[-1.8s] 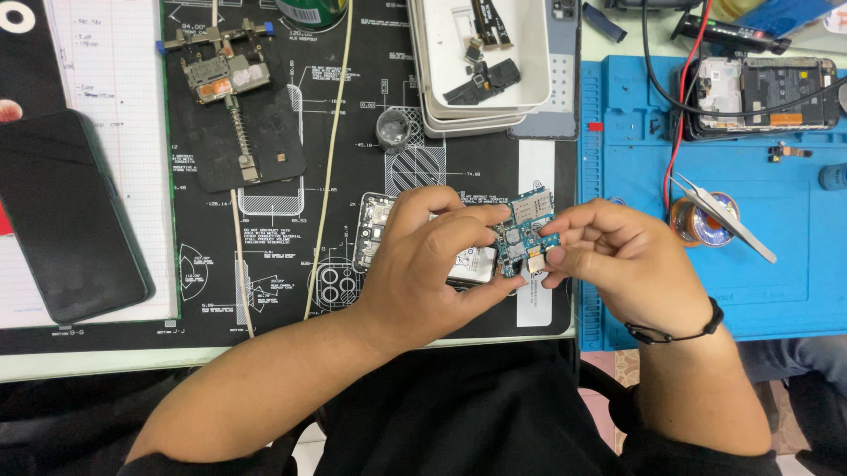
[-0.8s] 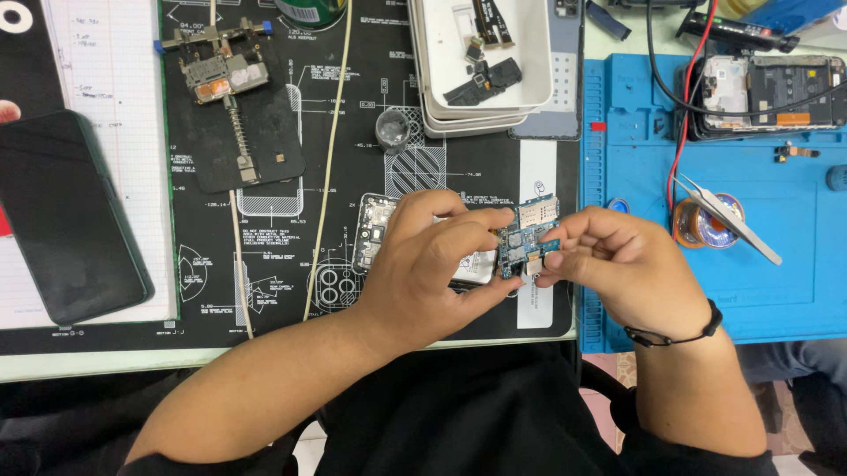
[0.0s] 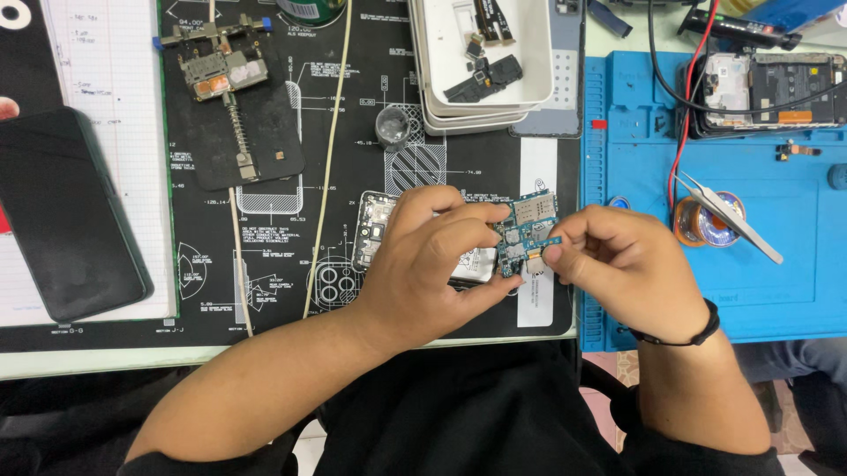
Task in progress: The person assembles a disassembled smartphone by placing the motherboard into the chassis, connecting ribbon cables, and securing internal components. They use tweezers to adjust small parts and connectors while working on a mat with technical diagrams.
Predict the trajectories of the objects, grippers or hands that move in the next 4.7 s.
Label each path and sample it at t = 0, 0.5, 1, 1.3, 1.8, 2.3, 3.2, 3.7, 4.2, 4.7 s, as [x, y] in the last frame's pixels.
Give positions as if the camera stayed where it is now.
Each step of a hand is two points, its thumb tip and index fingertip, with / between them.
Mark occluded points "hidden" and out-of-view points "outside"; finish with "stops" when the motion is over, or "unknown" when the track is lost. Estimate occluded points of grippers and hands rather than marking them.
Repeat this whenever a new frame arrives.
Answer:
blue phone motherboard: [528, 233] [529, 231] [529, 232] [528, 232] [529, 230] [531, 235] [447, 230] hidden hidden hidden
left hand: [515, 282]/[488, 231] [513, 279]/[486, 230] [514, 279]/[493, 233] [513, 277]/[490, 231] [513, 281]/[485, 227] [518, 291]/[489, 197] [405, 335]/[320, 212] [433, 318]/[389, 280] [458, 334]/[425, 320] [372, 300]/[327, 294]
right hand: [551, 257]/[553, 254] [552, 257]/[548, 235] [552, 256]/[548, 242] [553, 255]/[545, 241] [555, 264]/[550, 237] [547, 287]/[544, 178] [448, 288]/[465, 178] [373, 261]/[448, 163] [354, 279]/[390, 177] [355, 279]/[386, 185]

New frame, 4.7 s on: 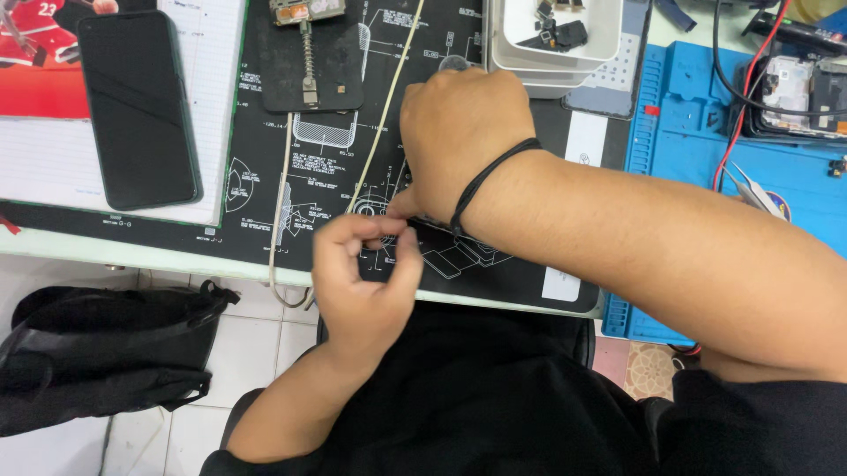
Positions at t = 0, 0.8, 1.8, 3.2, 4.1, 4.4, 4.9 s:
left hand: [415, 237]/[376, 219] [414, 194]/[387, 169] [410, 219]/[442, 124] [417, 224]/[440, 174] [416, 228]/[440, 130] [415, 229]/[437, 122] [416, 223]/[435, 117]
right hand: [400, 216]/[445, 127] [417, 214]/[444, 149] [448, 205]/[438, 126] [478, 157]/[451, 144] [468, 158]/[464, 149] stops

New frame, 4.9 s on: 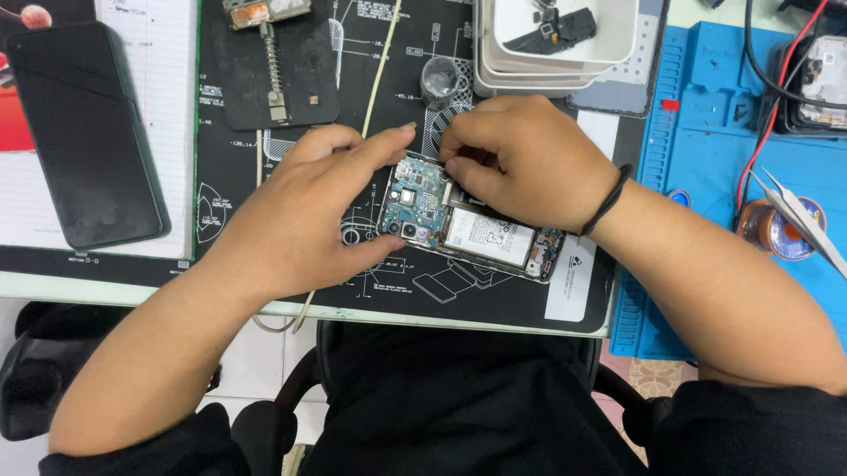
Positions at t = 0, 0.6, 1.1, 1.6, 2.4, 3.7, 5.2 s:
blue phone motherboard: [416, 201] [414, 200] [414, 198] [430, 221] [445, 239] stops
open phone chassis with battery: [471, 219] [467, 217] [461, 217] [476, 229] [493, 242] stops
left hand: [397, 244]/[411, 129] [398, 246]/[401, 109] [412, 272]/[355, 151] [413, 295]/[377, 181] [479, 334]/[424, 221] [418, 241]/[389, 174] [415, 249]/[421, 209]
right hand: [453, 169]/[448, 157] [448, 169]/[448, 160] [446, 181]/[442, 148] [499, 286]/[498, 181] [486, 310]/[459, 231] [467, 308]/[444, 237] [467, 307]/[440, 219]

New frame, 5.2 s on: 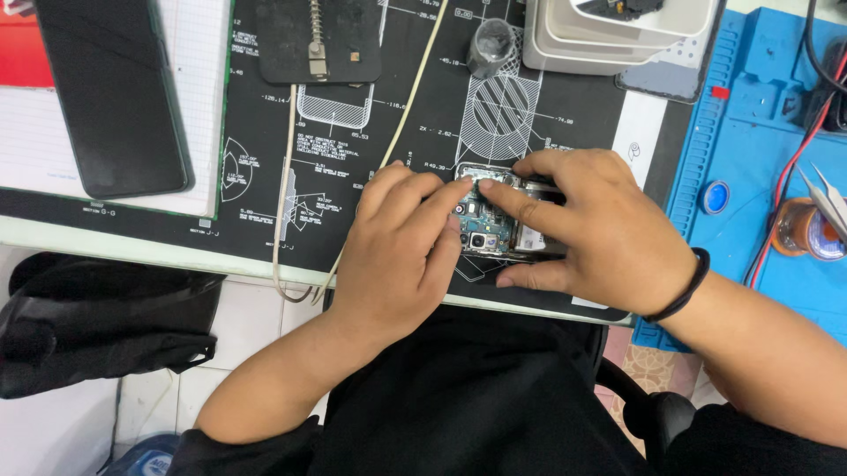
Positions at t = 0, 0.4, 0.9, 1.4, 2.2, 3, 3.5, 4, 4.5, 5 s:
small black camera module: hidden hidden hidden hidden outside [691, 61] [724, 131] [508, 215] [493, 237] [491, 242]
left hand: [454, 224]/[464, 182] [459, 218]/[460, 170] [459, 218]/[468, 166] [461, 217]/[469, 159] [463, 214]/[473, 183] [462, 213]/[459, 180] [464, 214]/[455, 181] [475, 262]/[456, 158] [474, 257]/[452, 161] [475, 260]/[451, 163]
right hand: [502, 287]/[482, 194] [501, 294]/[488, 229] [496, 301]/[481, 238] [497, 308]/[482, 230] [676, 125]/[685, 69] unknown

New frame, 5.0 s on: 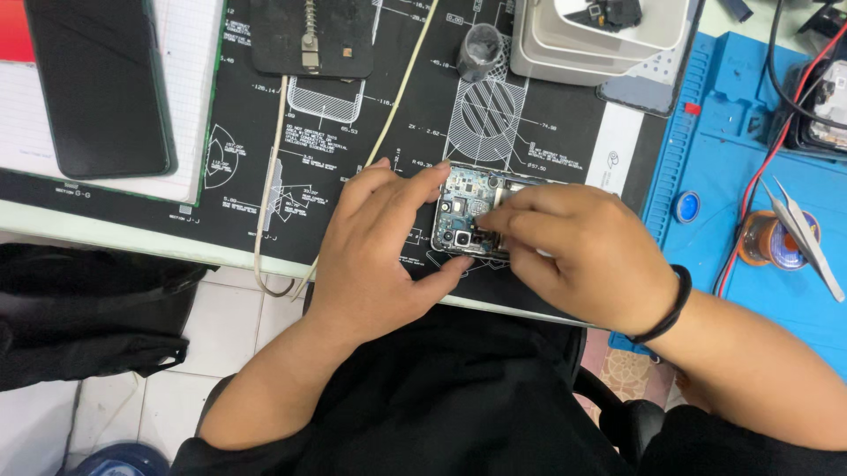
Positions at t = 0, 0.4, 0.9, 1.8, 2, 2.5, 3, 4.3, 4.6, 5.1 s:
open phone chassis with battery: [516, 219] [546, 225] [542, 216] [533, 219] [562, 217] stops
small black camera module: [480, 242] [496, 245] [492, 238] [487, 241] [495, 240] [515, 237] stops
left hand: [464, 261]/[444, 163] [475, 269]/[449, 167] [475, 253]/[446, 156] [481, 272]/[450, 175] [495, 297]/[481, 235] [509, 306]/[497, 246] [502, 301]/[498, 254] [508, 302]/[506, 250] [513, 292]/[512, 243] [507, 363]/[495, 310]
right hand: [509, 244]/[485, 225] [516, 257]/[496, 232] [497, 282]/[489, 232] [501, 300]/[494, 253] [507, 306]/[500, 262] [538, 256]/[501, 225] [501, 291]/[493, 231] [616, 254]/[639, 166] [717, 180]/[771, 127] [786, 124]/[833, 77]

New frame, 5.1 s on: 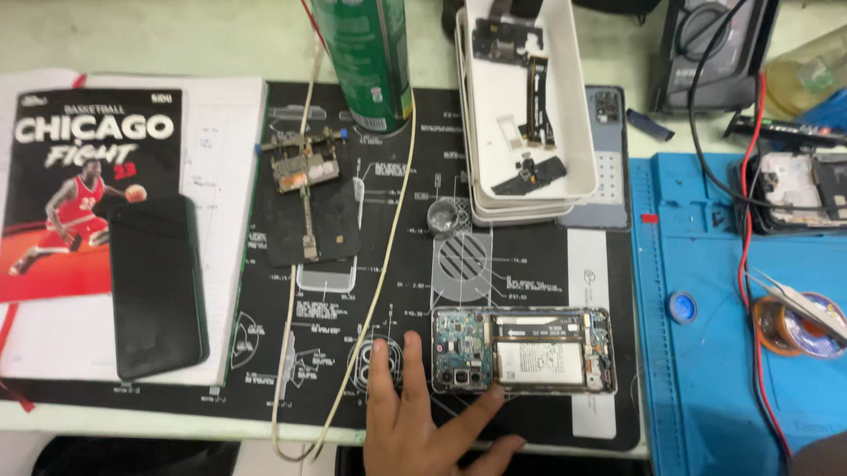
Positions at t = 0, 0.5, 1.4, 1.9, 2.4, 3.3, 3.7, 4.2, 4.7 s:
left hand: [513, 448]/[491, 394] [505, 406]/[488, 354] [497, 394]/[482, 348] [495, 393]/[481, 349] [499, 395]/[483, 345] stops
right hand: [743, 172]/[775, 124] [757, 192]/[793, 144] [492, 381]/[474, 322] [481, 390]/[466, 325] [492, 359]/[469, 325] stops

